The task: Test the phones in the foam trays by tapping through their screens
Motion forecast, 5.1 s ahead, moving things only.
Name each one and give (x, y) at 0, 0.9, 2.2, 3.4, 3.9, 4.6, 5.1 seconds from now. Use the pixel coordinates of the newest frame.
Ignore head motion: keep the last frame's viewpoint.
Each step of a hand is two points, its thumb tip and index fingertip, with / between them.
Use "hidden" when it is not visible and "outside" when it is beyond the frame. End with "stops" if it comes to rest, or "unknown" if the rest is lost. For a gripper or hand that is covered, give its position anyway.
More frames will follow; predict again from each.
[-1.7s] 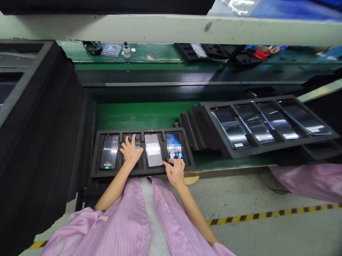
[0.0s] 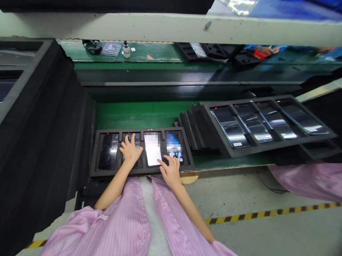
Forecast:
left hand: (139, 147)/(133, 135) (139, 147)/(132, 135) (110, 152)/(107, 145) (98, 156)/(92, 149) (99, 156)/(93, 149) (99, 156)/(93, 149) (102, 156)/(94, 147)
right hand: (162, 166)/(157, 161) (166, 164)/(161, 160) (164, 164)/(159, 161) (157, 159)/(154, 152) (161, 159)/(158, 152) stops

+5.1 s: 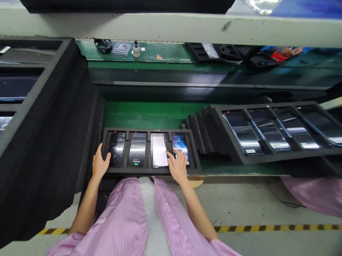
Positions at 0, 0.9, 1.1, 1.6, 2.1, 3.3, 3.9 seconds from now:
left hand: (108, 153)/(101, 143) (109, 154)/(101, 144) (109, 155)/(101, 144) (104, 152)/(101, 151) stops
right hand: (169, 158)/(166, 153) (170, 160)/(165, 155) (170, 160)/(165, 155) (199, 157)/(202, 156) (181, 162)/(178, 156) (171, 164)/(165, 163) (171, 164)/(165, 164)

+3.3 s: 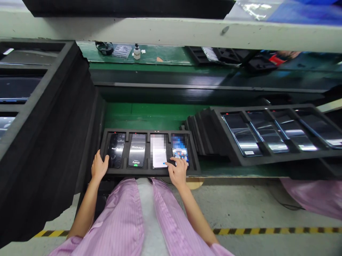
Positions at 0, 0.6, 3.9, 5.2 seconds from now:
right hand: (171, 165)/(164, 164) (171, 165)/(164, 165) (173, 162)/(168, 157) (170, 161)/(164, 160)

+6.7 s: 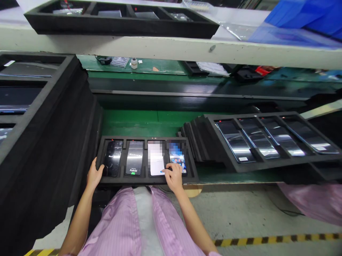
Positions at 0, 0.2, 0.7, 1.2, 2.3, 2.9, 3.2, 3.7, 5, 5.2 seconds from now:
left hand: (102, 164)/(97, 157) (102, 164)/(97, 156) (102, 164)/(98, 156) (102, 164)/(97, 157) (102, 164)/(97, 156) (102, 164)/(97, 157) (102, 164)/(97, 156) (102, 164)/(97, 157) (98, 159)/(94, 160) (95, 154)/(91, 155)
right hand: (167, 170)/(161, 172) (167, 170)/(162, 173) (167, 170)/(161, 172) (168, 170)/(161, 172) (168, 170)/(160, 173) (168, 169)/(160, 173) (169, 169)/(160, 171) (168, 170)/(162, 175) (193, 159)/(200, 160) (192, 152)/(198, 152)

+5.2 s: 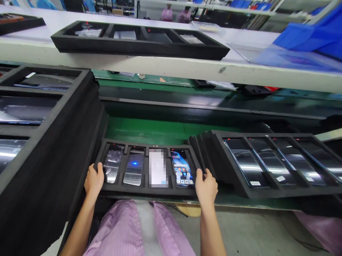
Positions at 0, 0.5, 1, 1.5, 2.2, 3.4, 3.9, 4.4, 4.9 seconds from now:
black foam tray with four phones: (146, 169) (145, 131) stops
left hand: (98, 162)/(94, 163) (110, 128)/(106, 129) (113, 145)/(108, 141) (122, 165)/(112, 157) (120, 164)/(111, 154) (121, 162)/(111, 152) unknown
right hand: (199, 169)/(205, 168) (180, 131)/(186, 131) (178, 151)/(185, 146) (171, 169)/(184, 163) stops

